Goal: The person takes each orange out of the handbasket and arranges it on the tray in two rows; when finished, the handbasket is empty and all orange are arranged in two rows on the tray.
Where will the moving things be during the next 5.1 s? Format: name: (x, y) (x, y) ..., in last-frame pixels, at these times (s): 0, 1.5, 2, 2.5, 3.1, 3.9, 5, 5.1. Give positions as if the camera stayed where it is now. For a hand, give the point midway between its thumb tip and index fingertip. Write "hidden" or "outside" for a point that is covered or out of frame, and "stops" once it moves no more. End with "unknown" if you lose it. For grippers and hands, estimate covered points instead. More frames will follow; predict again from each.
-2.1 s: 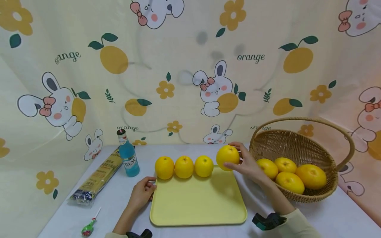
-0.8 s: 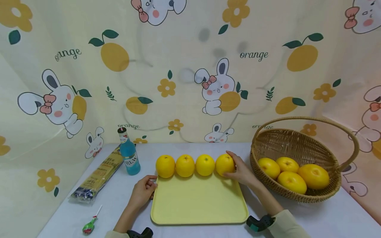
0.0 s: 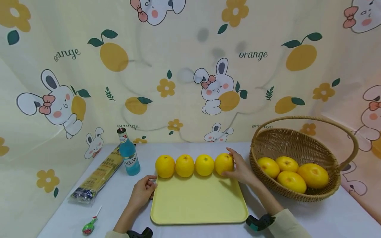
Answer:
orange: (287, 165) (287, 165) (287, 165) (286, 163) (283, 151) (245, 160) (173, 186) (173, 186)
right hand: (227, 160) (277, 151) (282, 163) (283, 163) (284, 146) (248, 154) (177, 181) (176, 181)

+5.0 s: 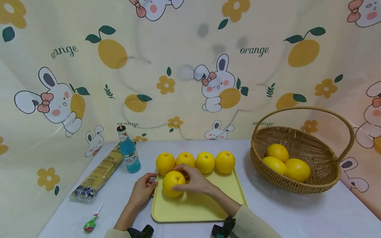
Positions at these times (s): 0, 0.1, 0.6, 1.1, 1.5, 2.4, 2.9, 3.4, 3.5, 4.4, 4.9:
orange: (174, 184) (174, 184) (170, 185) (165, 183) stops
right hand: (177, 179) (177, 180) (175, 184) (170, 182) (170, 182) (171, 182) (179, 175) (226, 155) (239, 150) (280, 140) (280, 147)

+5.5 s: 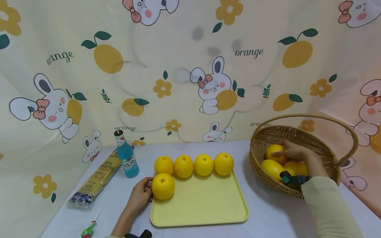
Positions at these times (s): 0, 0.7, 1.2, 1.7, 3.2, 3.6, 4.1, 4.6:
orange: (276, 154) (275, 145) (276, 150) (254, 157) (186, 183) stops
right hand: (278, 149) (277, 143) (278, 146) (257, 155) (188, 183) (187, 184) (191, 183) (191, 184)

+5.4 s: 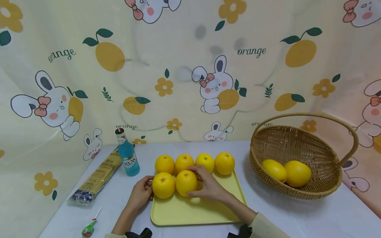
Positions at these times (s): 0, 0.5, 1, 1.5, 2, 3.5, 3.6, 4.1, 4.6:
orange: (298, 173) (298, 173) (298, 173) (298, 173) (298, 173) (298, 171) (298, 166) (288, 149) (274, 146)
right hand: (190, 182) (191, 181) (193, 179) (215, 167) (263, 147) (295, 163) (295, 160) (289, 144) (277, 142)

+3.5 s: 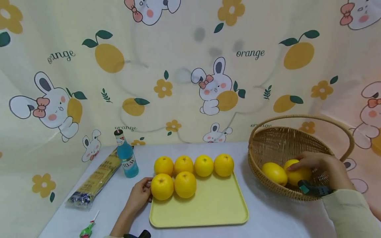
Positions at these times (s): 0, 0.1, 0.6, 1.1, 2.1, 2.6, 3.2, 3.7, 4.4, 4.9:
orange: (297, 172) (297, 167) (287, 150) (273, 147) (221, 172) (210, 184) stops
right hand: (294, 164) (294, 161) (288, 145) (276, 143) (221, 173) (211, 183) (209, 183) (212, 185) (211, 177) (212, 176)

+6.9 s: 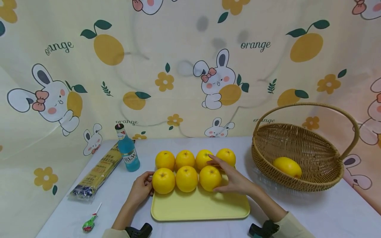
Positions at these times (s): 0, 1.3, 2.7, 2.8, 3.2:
right hand: (215, 172) (214, 177) (217, 173) (219, 170) (257, 141)

